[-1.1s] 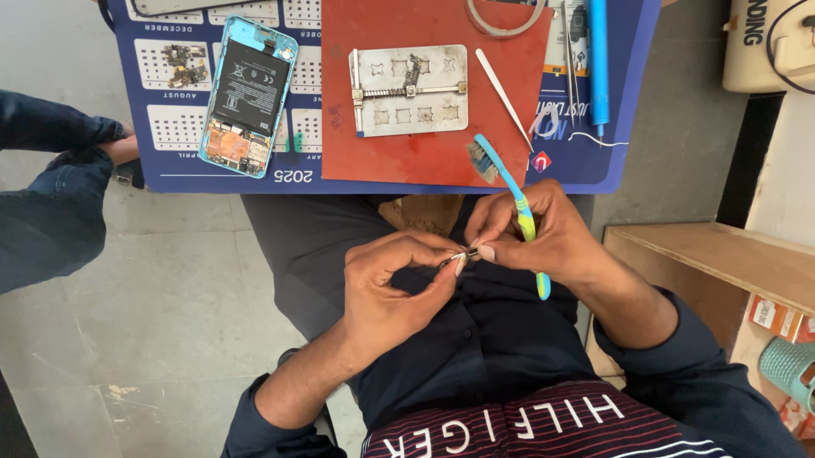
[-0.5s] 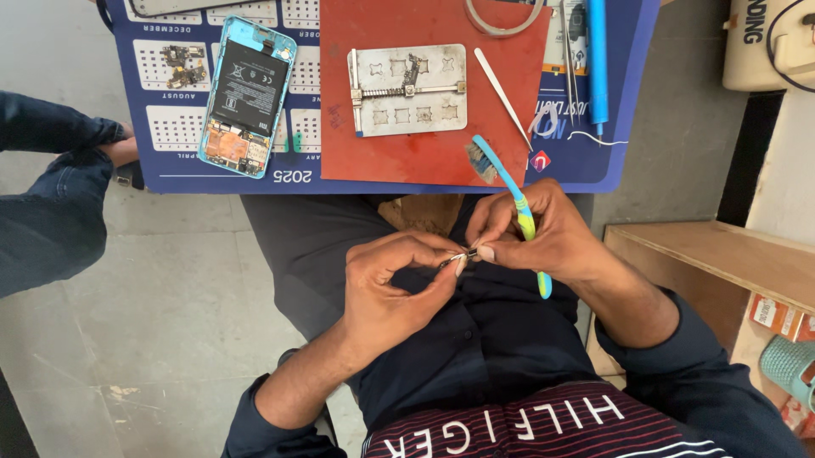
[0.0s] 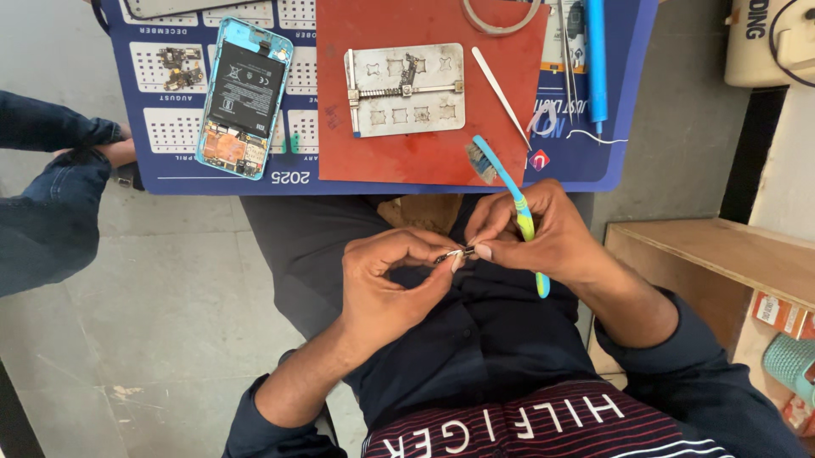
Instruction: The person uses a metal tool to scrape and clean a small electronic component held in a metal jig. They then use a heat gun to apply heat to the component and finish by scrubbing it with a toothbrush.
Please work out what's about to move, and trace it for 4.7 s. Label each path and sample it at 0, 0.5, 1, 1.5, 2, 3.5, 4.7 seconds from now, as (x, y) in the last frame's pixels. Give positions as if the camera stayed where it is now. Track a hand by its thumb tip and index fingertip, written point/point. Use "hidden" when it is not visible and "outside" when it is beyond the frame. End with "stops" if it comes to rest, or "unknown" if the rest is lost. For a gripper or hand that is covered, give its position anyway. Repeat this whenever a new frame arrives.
blue and green toothbrush: (523, 211) (520, 208) (515, 216) (516, 229) (514, 231) (511, 235) (517, 224)
left hand: (456, 259)/(447, 258) (456, 259)/(446, 259) (444, 248)/(448, 232) (445, 249)/(455, 224) (446, 250)/(456, 225) (445, 247)/(454, 225) (446, 243)/(453, 227)
right hand: (481, 251)/(485, 244) (480, 248)/(482, 245) (479, 255)/(473, 251) (474, 260)/(466, 250) (471, 261)/(463, 251) (467, 265)/(462, 251) (475, 259)/(465, 226)

